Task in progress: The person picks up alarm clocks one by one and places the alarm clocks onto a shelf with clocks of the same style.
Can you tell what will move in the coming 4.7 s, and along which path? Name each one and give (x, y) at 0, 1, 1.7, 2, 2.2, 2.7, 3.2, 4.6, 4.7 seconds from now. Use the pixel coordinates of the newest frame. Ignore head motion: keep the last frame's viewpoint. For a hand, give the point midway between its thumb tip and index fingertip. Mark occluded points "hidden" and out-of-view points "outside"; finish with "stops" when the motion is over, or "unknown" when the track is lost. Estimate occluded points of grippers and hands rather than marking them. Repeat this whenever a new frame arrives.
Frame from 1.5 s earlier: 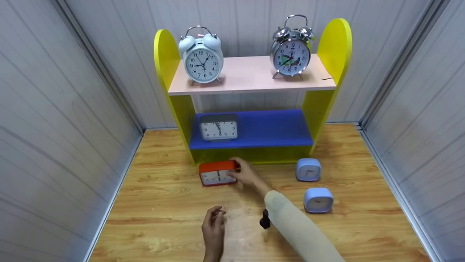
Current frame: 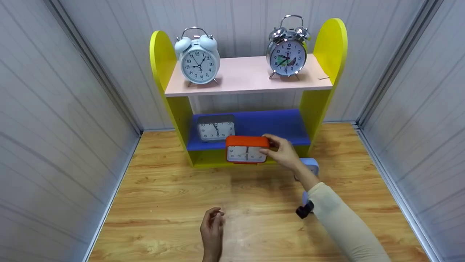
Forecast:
red rectangular alarm clock: (247, 150) (274, 125) stops
left hand: (217, 209) (217, 209) (218, 209) (219, 209) (219, 209) (220, 209) (221, 210) (290, 195) (295, 197)
right hand: (257, 143) (285, 115) (287, 111) (287, 111) (288, 112) (296, 120) (310, 158) (333, 186) (332, 187)

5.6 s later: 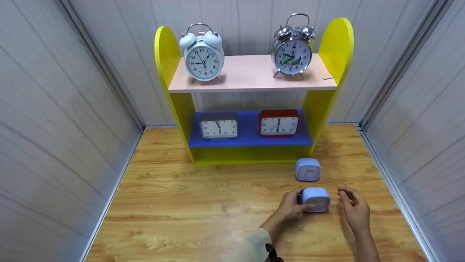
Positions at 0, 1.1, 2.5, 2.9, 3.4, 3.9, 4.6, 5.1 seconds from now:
small light blue square alarm clock: (315, 200) (268, 180) (219, 159) (219, 156) (219, 154) stops
left hand: (309, 197) (262, 177) (210, 154) (211, 151) (210, 148) stops
right hand: (338, 188) (328, 191) (330, 193) (329, 192) (331, 193) stops

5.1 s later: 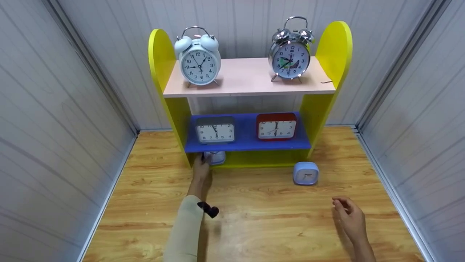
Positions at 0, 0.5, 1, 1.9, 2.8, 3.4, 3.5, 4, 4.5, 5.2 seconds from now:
left hand: (204, 150) (206, 151) (204, 151) (202, 150) (208, 178) (219, 192) (219, 192) (219, 194) stops
right hand: (332, 197) (334, 197) (333, 197) (334, 199) (331, 197) (328, 197) (327, 196) (321, 178) (312, 171) (310, 170)

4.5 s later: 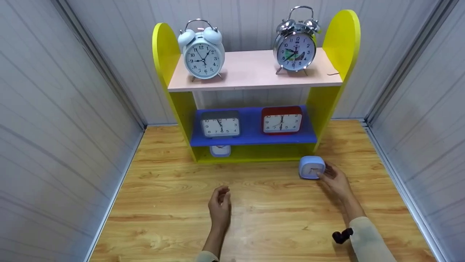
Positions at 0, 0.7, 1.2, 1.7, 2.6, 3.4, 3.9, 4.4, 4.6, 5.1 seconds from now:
small light blue square alarm clock: (312, 167) (311, 168) (310, 167) (303, 165) (285, 154) (279, 149) stops
right hand: (318, 166) (316, 164) (316, 164) (308, 162) (291, 150) (283, 144) stops

